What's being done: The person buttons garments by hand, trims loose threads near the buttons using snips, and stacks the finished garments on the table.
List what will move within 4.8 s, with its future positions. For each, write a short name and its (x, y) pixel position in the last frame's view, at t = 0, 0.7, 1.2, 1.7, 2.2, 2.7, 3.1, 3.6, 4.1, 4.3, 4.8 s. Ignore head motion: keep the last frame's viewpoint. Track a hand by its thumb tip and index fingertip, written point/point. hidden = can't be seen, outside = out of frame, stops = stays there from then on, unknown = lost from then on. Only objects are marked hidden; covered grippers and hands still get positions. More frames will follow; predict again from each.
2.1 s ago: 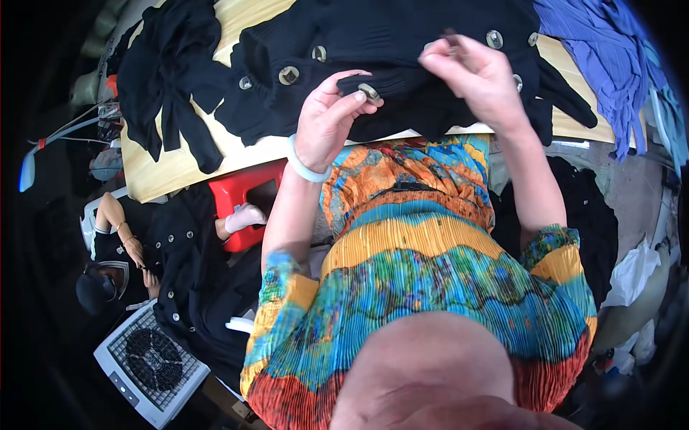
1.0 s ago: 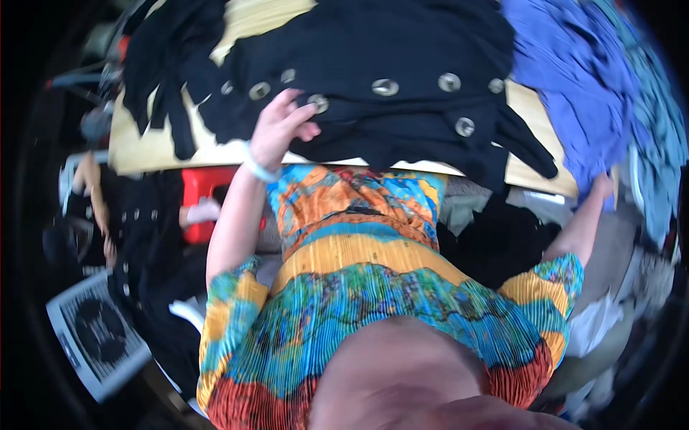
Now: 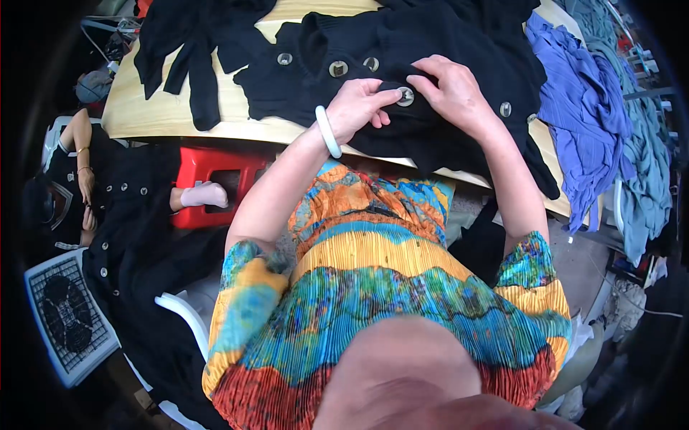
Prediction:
black buttoned cardigan: (425, 70) (416, 73) (418, 63) (421, 73) (411, 62) (422, 59) (419, 62) (426, 66) (422, 68) (419, 67) (426, 74)
left hand: (400, 91)/(395, 101) (404, 80)/(390, 95) (406, 80)/(393, 93) (405, 77)/(398, 86) (398, 96)/(401, 57) (402, 100)/(416, 72) (403, 103)/(412, 80) (405, 98)/(404, 82) (404, 94)/(400, 82) (405, 90)/(398, 81) (405, 106)/(411, 82)
right hand: (413, 80)/(415, 65) (424, 77)/(429, 78) (420, 74)/(424, 65) (412, 97)/(418, 69) (414, 100)/(419, 77) (415, 102)/(417, 78) (414, 103)/(418, 79) (418, 98)/(422, 80) (422, 93)/(425, 82) (422, 89)/(426, 79) (424, 98)/(424, 86)

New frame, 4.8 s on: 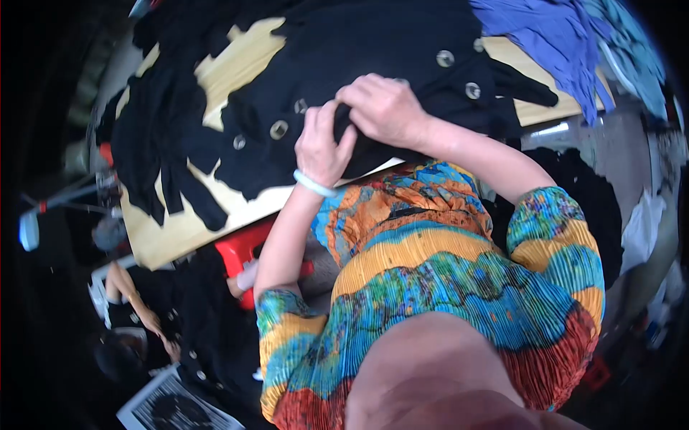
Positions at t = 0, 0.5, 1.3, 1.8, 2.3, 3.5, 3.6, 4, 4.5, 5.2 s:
black buttoned cardigan: (361, 70) (361, 20) outside (610, 12) (579, 304) hidden hidden hidden hidden hidden
black buttoned cardigan: hidden (368, 108) (368, 108) (368, 108) (368, 108) (368, 108) (368, 108) (350, 83) (336, 96) (326, 75)
left hand: (349, 124)/(337, 101) (253, 96)/(247, 63) (146, 82)/(141, 72) unknown
right hand: (358, 106)/(349, 98) (471, 66)/(469, 55) outside unknown

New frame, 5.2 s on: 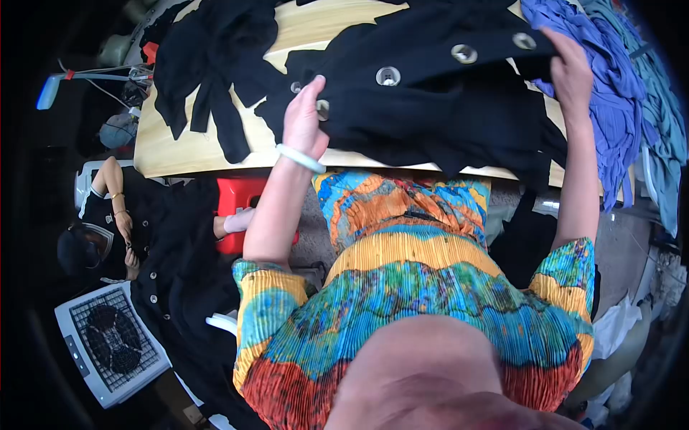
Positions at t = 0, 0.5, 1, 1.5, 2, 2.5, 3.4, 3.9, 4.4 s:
black buttoned cardigan: (415, 64) (461, 26) (461, 26) (461, 26) (461, 26) (461, 29) (476, 18) (465, 22) (456, 25)
left hand: (320, 77)/(330, 78) (376, 89)/(364, 71) (391, 99)/(372, 95) (386, 102)/(382, 92) (382, 67)/(379, 64) (421, 34)/(417, 28) (420, 34)/(414, 29) (423, 34)/(414, 32) (415, 27)/(412, 29)
right hand: (560, 54)/(546, 27) (396, 130)/(404, 120) (411, 125)/(408, 119) (407, 111)/(403, 103) (509, 66)/(514, 58) (539, 73)/(548, 72) (627, 196)/(633, 197) (618, 178)/(620, 184) (623, 211)/(620, 208)

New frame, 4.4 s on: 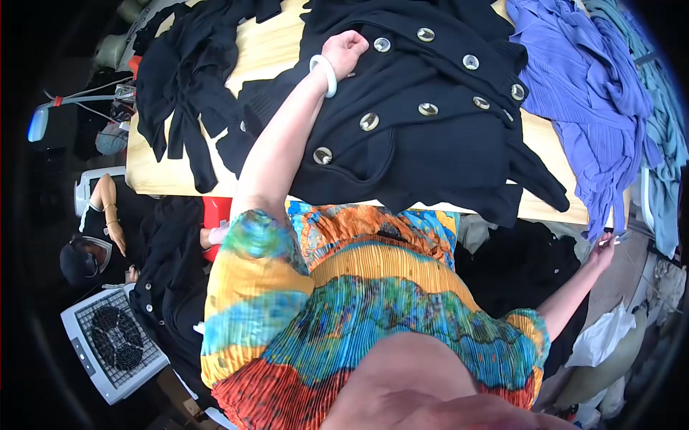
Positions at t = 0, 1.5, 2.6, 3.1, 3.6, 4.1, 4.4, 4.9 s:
black buttoned cardigan: (415, 38) (416, 38) (388, 111) (381, 101) (388, 107) (392, 108) (395, 107) (444, 71)
dark metal thread snips: (610, 240) (442, 81) (404, 122) (427, 135) (387, 169) (373, 177) (374, 172) (488, 202)
left hand: (366, 45)/(364, 46) (369, 43)/(370, 40) (354, 154)/(360, 128) (342, 119)/(344, 115) (355, 127)/(353, 128) (346, 131)/(352, 132) (349, 140)/(356, 138) (270, 118)/(277, 111)
right hand: (614, 235)/(610, 231) (429, 96)/(430, 93) (385, 138)/(385, 115) (401, 142)/(403, 126) (393, 164)/(374, 165) (378, 165)/(355, 165) (380, 158)/(358, 160) (496, 175)/(477, 155)

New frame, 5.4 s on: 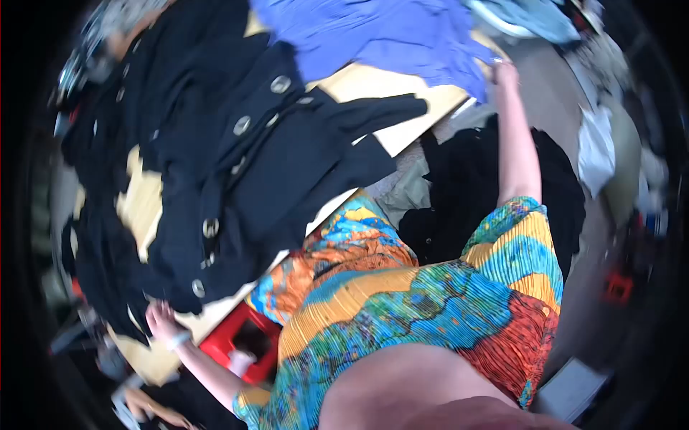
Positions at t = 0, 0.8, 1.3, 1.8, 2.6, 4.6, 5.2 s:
black buttoned cardigan: (210, 124) (210, 124) (219, 126) (115, 216) (107, 321) (161, 295) (161, 295)
left hand: (152, 304)/(153, 302) (210, 137)/(202, 127) (245, 90)/(237, 80) unknown
right hand: (495, 63)/(495, 64) (456, 40)/(462, 34) (328, 171)/(319, 163) (132, 240)/(139, 155) unknown

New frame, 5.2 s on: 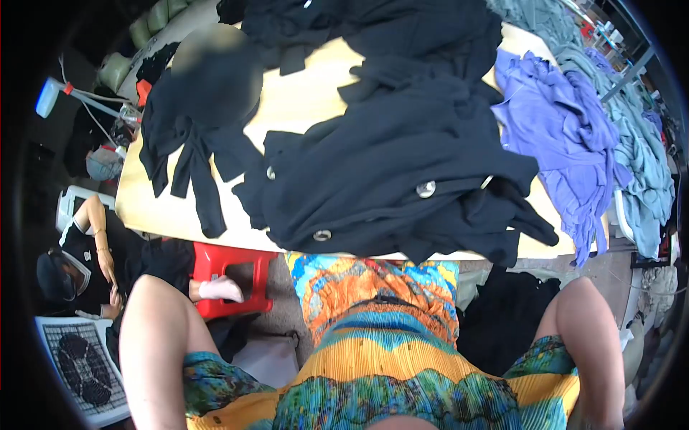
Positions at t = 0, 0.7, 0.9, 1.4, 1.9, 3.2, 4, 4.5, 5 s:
black buttoned cardigan: (393, 167) (424, 172) (422, 152) (413, 157) (414, 150) (406, 169) (381, 157) (360, 156) (373, 160)
left hand: outside (405, 186)/(402, 173) (391, 156)/(383, 157) (422, 156)/(401, 165) (424, 155)/(417, 165) (401, 190)/(410, 179) (476, 160)/(452, 146) (470, 151)/(453, 152) (465, 174)/(460, 163)
right hand: (437, 377)/(405, 377) (552, 162)/(546, 148) (536, 130)/(537, 119) (440, 205)/(438, 192) (441, 186)/(436, 170) (432, 195)/(428, 187) (486, 179)/(478, 167) (484, 173)/(480, 156) (483, 177)/(485, 167)

